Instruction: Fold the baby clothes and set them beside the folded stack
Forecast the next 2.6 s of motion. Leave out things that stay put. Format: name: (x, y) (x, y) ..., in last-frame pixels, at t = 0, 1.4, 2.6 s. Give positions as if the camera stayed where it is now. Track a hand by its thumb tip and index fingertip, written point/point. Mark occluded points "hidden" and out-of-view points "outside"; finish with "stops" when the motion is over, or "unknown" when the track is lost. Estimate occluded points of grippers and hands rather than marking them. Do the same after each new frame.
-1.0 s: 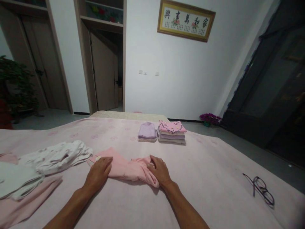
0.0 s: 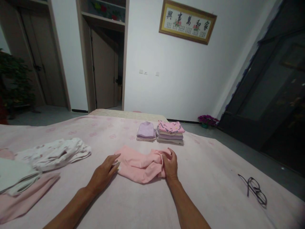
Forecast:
left hand: (118, 165)/(121, 157) (102, 157)/(102, 159) (108, 159)/(108, 156)
right hand: (164, 155)/(168, 149) (154, 152)/(153, 154) (153, 159)/(153, 157)

